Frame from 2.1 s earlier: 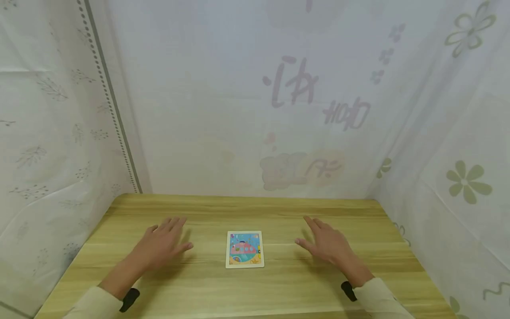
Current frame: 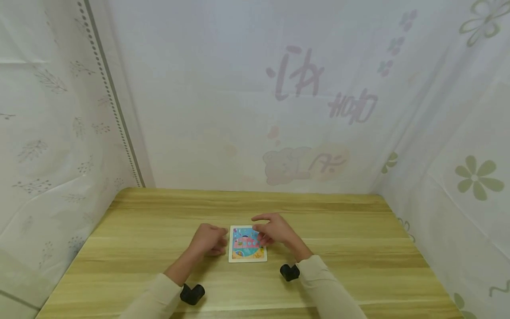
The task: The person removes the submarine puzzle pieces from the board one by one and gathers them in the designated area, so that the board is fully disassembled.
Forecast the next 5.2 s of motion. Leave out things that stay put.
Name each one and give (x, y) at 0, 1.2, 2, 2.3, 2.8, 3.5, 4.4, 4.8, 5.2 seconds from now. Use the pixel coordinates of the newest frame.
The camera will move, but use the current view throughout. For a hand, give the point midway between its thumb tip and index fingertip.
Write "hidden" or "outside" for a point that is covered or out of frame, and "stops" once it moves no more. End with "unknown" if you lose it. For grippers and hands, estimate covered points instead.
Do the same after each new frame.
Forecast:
right hand: (246, 225) (233, 234) stops

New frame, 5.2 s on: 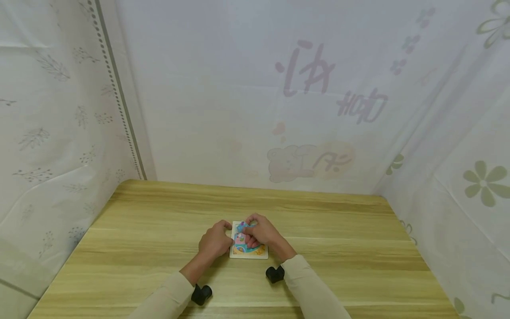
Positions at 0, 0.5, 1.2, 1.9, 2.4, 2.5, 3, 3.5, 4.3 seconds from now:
blue corner puzzle piece with purple marking: (241, 228) (242, 225) (272, 218) (287, 217) stops
right hand: (237, 230) (238, 229) (268, 221) (283, 218) stops

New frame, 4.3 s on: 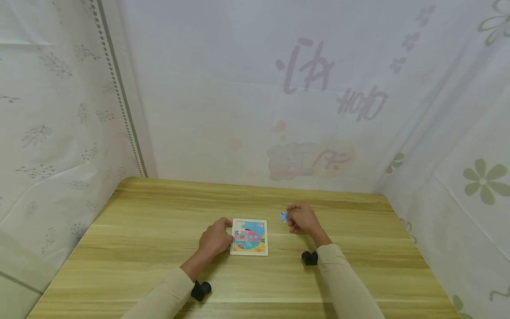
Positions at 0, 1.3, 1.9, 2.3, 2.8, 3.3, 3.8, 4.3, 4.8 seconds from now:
right hand: (281, 214) (253, 221) (245, 227) stops

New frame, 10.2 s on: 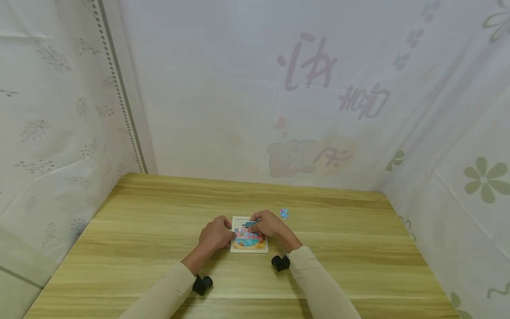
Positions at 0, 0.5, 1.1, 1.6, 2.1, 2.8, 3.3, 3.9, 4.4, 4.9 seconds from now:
light blue edge puzzle piece: (250, 224) (249, 226) (250, 222) (266, 215) (287, 211) (298, 213) stops
right hand: (243, 230) (242, 231) (246, 231) (264, 220) (285, 212) (297, 217) (300, 215) (300, 216) (298, 210) (282, 211)

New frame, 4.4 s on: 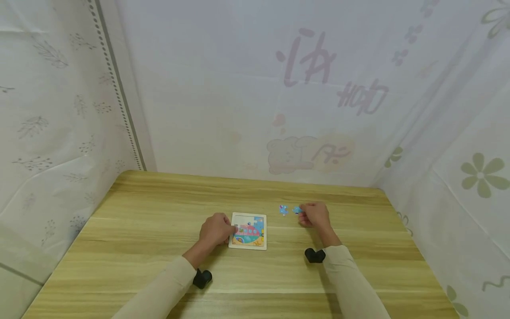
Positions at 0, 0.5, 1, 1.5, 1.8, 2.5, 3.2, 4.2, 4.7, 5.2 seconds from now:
blue corner puzzle piece with pink spot: (259, 221) (259, 221) (259, 221) (259, 221) (259, 221) (259, 221) (259, 221) (259, 223) (261, 218) (291, 209)
right hand: (296, 207) (280, 207) (261, 215) (254, 221) (253, 223) (254, 222) (254, 222) (254, 220) (258, 215) (289, 204)

